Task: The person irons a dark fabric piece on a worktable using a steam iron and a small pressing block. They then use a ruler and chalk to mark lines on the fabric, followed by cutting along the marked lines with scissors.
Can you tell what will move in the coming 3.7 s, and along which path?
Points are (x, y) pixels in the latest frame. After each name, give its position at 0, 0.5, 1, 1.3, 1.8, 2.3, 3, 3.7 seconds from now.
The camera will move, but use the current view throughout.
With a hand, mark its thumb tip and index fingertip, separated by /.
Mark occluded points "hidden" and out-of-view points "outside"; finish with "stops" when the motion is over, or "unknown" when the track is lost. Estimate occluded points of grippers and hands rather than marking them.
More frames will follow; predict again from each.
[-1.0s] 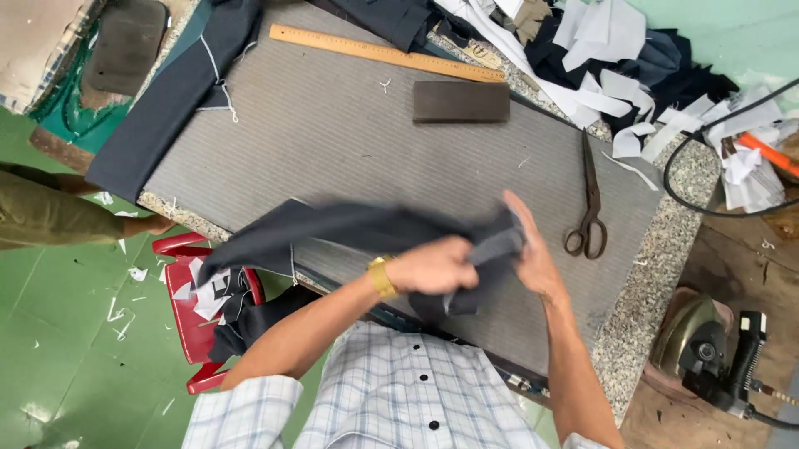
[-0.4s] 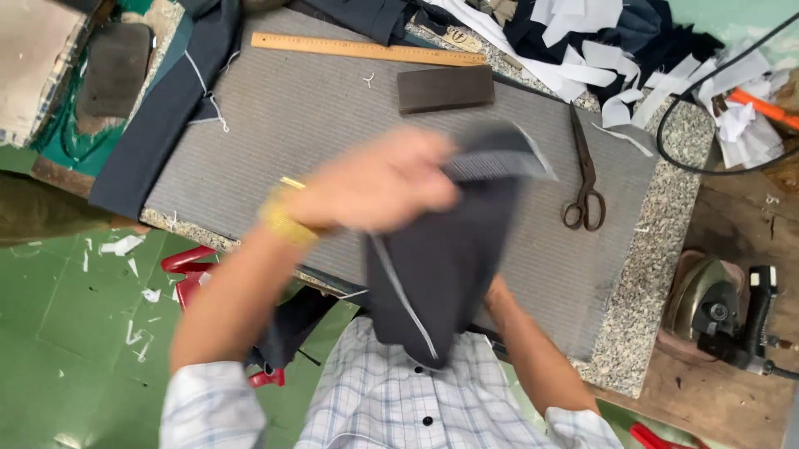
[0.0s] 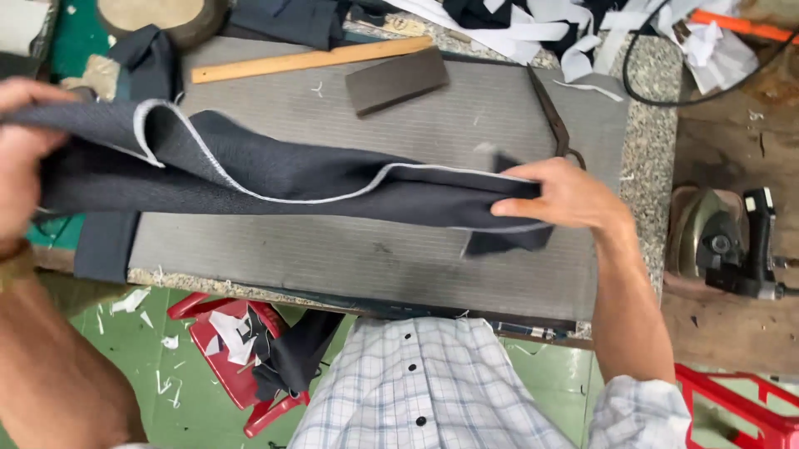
dark fabric panel with white stitched edges: (290, 178) (333, 215) (336, 106) (316, 177) (324, 202) stops
left hand: (75, 134)/(91, 114) (169, 195)/(181, 179) (88, 178)/(101, 168) (115, 221)/(128, 213) (283, 209)/(274, 183) (435, 190)/(422, 157) (304, 157)/(278, 131) (331, 167)/(309, 134)
right hand: (493, 213)/(482, 187) (524, 187)/(522, 193) (609, 97)/(600, 89) (497, 231)/(496, 228) (526, 190)/(544, 168) (481, 171)/(504, 142) (503, 167)/(529, 137) (496, 176)/(516, 148)

